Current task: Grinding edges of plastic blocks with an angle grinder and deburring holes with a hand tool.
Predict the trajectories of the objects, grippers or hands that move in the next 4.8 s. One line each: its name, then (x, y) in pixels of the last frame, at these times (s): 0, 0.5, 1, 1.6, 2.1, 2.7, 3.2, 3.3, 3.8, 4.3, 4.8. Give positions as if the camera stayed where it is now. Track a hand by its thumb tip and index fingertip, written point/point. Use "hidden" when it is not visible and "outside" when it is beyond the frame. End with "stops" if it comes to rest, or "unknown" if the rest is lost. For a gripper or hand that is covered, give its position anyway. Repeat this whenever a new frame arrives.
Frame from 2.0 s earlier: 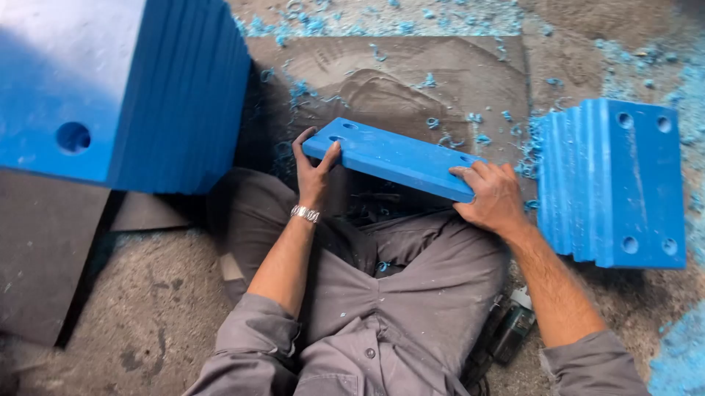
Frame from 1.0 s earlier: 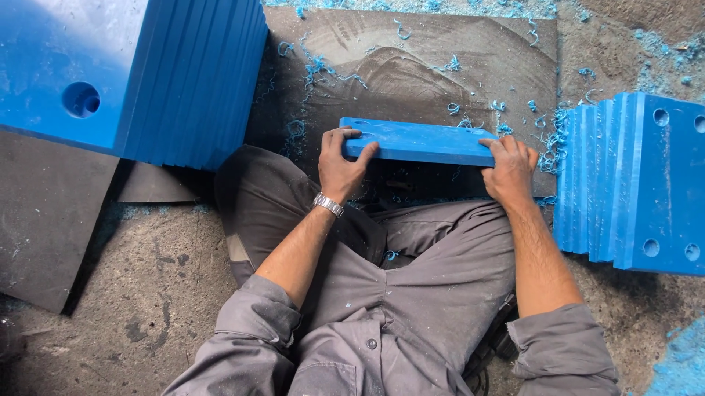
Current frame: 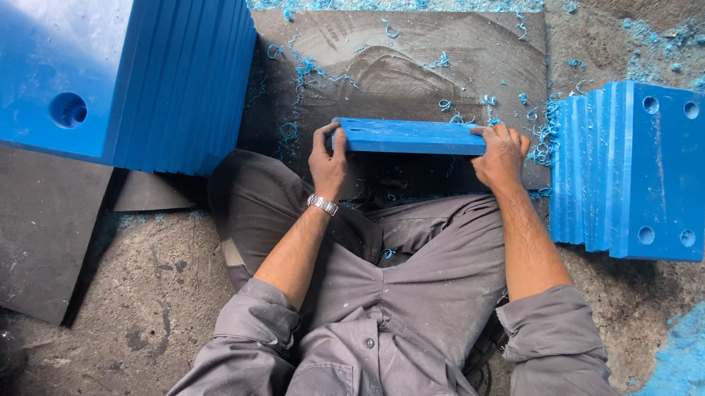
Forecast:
blue plastic block with four holes: (410, 136) (409, 138) (409, 137) (425, 139) (425, 137) (382, 127) (342, 88) (343, 88) (326, 82) (322, 99) (426, 151)
left hand: (333, 129)/(335, 125) (362, 141)/(344, 125) (354, 142)/(343, 123) (333, 136)/(337, 119) (343, 136)/(335, 121) (274, 115)/(268, 111) (412, 107)/(391, 101) (400, 100)/(386, 101) (371, 105)/(378, 111) (341, 122)/(296, 59) (375, 151)/(386, 122)
right hand: (477, 159)/(473, 130) (477, 162)/(473, 132) (478, 160)/(473, 131) (481, 159)/(491, 118) (526, 139)/(515, 139) (474, 143)/(498, 116) (415, 93)/(438, 65) (412, 92)/(434, 65) (372, 81)/(399, 52) (357, 110)/(381, 68) (449, 164)/(449, 136)

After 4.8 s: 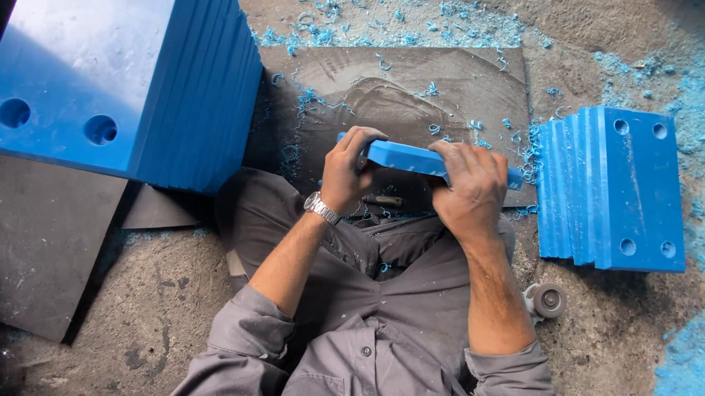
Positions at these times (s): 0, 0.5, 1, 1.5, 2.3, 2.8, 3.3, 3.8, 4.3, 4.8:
blue plastic block with four holes: (419, 161) (447, 157) (426, 147) (434, 158) (436, 167) (437, 167) (430, 166) (434, 167) stops
grey and teal angle grinder: (534, 314) (534, 314) (524, 321) (527, 326) (545, 248) (547, 243) (505, 235) (546, 248) (526, 249) (441, 243)
left hand: (373, 163)/(382, 136) (416, 161)/(405, 132) (405, 162)/(388, 134) (408, 174)/(397, 147) (393, 180)/(396, 157) (397, 181)/(395, 158) (395, 178)/(394, 157) (393, 180)/(393, 159) (384, 177)/(392, 153) (382, 177)/(391, 153)
right hand: (440, 173)/(438, 146) (425, 224)/(444, 205) (500, 326)/(530, 345) (509, 328)/(515, 334) (520, 272)/(530, 245) (524, 266)/(535, 238) (483, 267)/(498, 239) (519, 266)/(531, 244) (506, 272)/(515, 242) (421, 287)/(445, 236)

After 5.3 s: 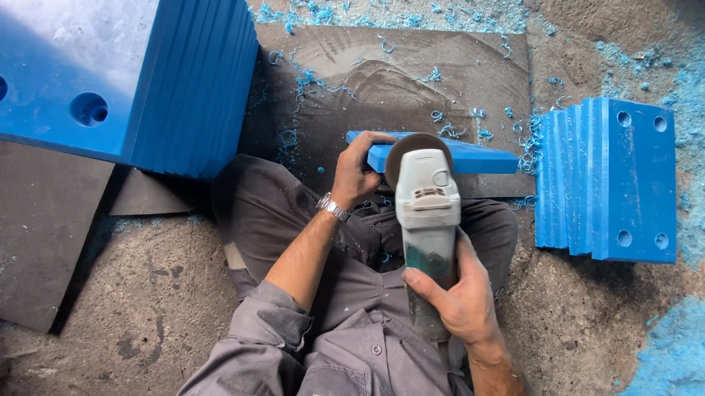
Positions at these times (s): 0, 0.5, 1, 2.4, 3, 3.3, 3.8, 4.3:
blue plastic block with four holes: (438, 152) (437, 154) (433, 154) (424, 163) (447, 119) (437, 87) (424, 109) (405, 133)
grey and teal angle grinder: (427, 229) (561, 243) (463, 239) (440, 270) (598, 290) (567, 295) (544, 286) (530, 232)
left hand: (391, 162)/(391, 138) (381, 164)/(392, 139) (384, 164)/(394, 141) (389, 180)/(384, 156) (402, 125)/(408, 76) (463, 96)/(468, 45) (410, 100)/(399, 68) (339, 145)/(337, 123)
right hand: (412, 272)/(438, 224) (541, 265)/(546, 241) (444, 276)/(461, 241) (435, 308)/(434, 261) (595, 310)/(583, 277) (564, 304)/(548, 284) (534, 296)/(530, 270) (509, 241)/(519, 228)

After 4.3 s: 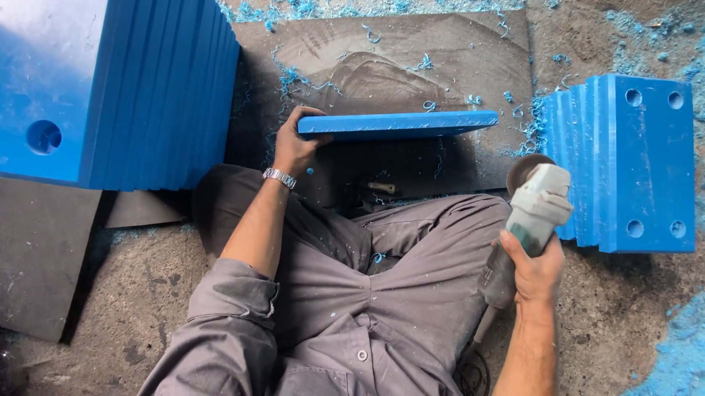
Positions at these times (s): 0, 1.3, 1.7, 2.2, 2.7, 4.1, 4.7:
blue plastic block with four holes: (394, 125) (391, 135) (389, 130) (428, 139) (431, 134) stops
grey and teal angle grinder: (529, 225) (433, 174) (494, 177) (525, 198) (471, 182) (403, 178) (423, 192)
left hand: (327, 141)/(323, 119) (330, 148)/(323, 130) (330, 146)/(324, 127) (362, 149)/(359, 132) (360, 147)/(360, 125) (349, 150)/(357, 125) (350, 149)/(358, 124)
right hand: (505, 236)/(518, 221) (413, 193)/(437, 167) (470, 186)/(494, 177) (507, 201)/(519, 192) (451, 196)/(474, 182) (386, 196)/(411, 174) (412, 209)/(425, 190)

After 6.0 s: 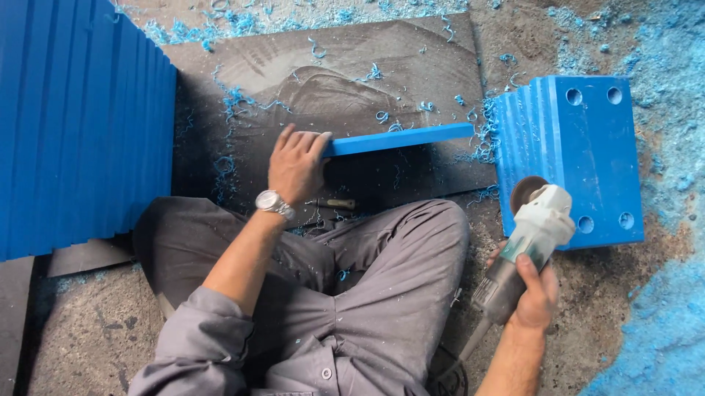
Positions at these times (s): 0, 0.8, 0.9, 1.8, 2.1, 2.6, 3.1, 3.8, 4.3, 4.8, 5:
blue plastic block with four holes: (386, 141) (381, 119) (377, 122) (328, 165) (329, 167) (317, 169) stops
grey and teal angle grinder: (527, 247) (497, 283) (489, 283) (443, 238) (442, 238) (374, 242) (414, 243) (353, 255) (417, 271) (312, 282) (399, 269)
left hand: (324, 159)/(331, 136) (395, 121)/(393, 91) (366, 124)/(362, 94) (293, 182)/(281, 170) (294, 185)/(280, 173) (297, 192)/(282, 180) (293, 186)/(279, 176) (294, 189)/(283, 173) (291, 187)/(285, 170) (303, 199)/(289, 175) (297, 190)/(290, 175)
right hand: (520, 259)/(519, 238) (486, 297)/(491, 268) (475, 298)/(482, 264) (418, 266)/(439, 233) (415, 265)/(438, 231) (352, 287)/(378, 239) (388, 277)/(410, 241) (335, 297)/(360, 246) (398, 304)/(416, 262) (294, 323)/(316, 265) (381, 292)/(394, 260)

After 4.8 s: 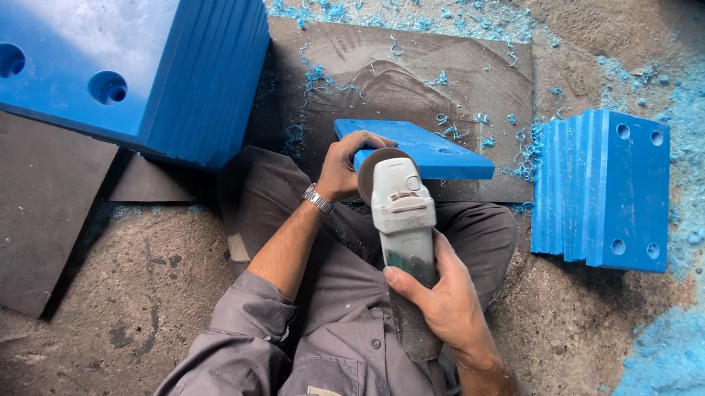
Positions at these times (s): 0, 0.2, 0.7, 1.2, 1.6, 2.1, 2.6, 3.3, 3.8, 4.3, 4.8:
blue plastic block with four holes: (414, 148) (411, 150) (430, 109) (394, 98) (439, 153) (427, 154) (437, 146) (441, 145) (442, 141) (425, 173) (416, 169)
grey and teal angle grinder: (405, 242) (482, 247) (560, 279) (544, 285) (530, 277) (509, 255) (564, 304) (531, 327) (524, 316) (549, 317) (549, 317)
left hand: (394, 174)/(387, 150) (386, 166)/(386, 151) (420, 119)/(428, 82) (447, 111)/(449, 80) (376, 155)/(379, 134) (366, 158)/(366, 135) (370, 144)/(378, 114) (376, 145)/(397, 116) (388, 141)/(392, 118) (372, 156)/(370, 164) (367, 160)/(363, 167)
right hand: (389, 272)/(405, 231) (464, 262)/(469, 241) (555, 276)/(547, 264) (537, 285)/(528, 273) (512, 284)/(512, 262) (490, 260)/(497, 249) (551, 330)/(545, 294) (491, 337)/(530, 326) (483, 321)/(515, 311) (479, 210)/(473, 214) (491, 192)/(478, 200)

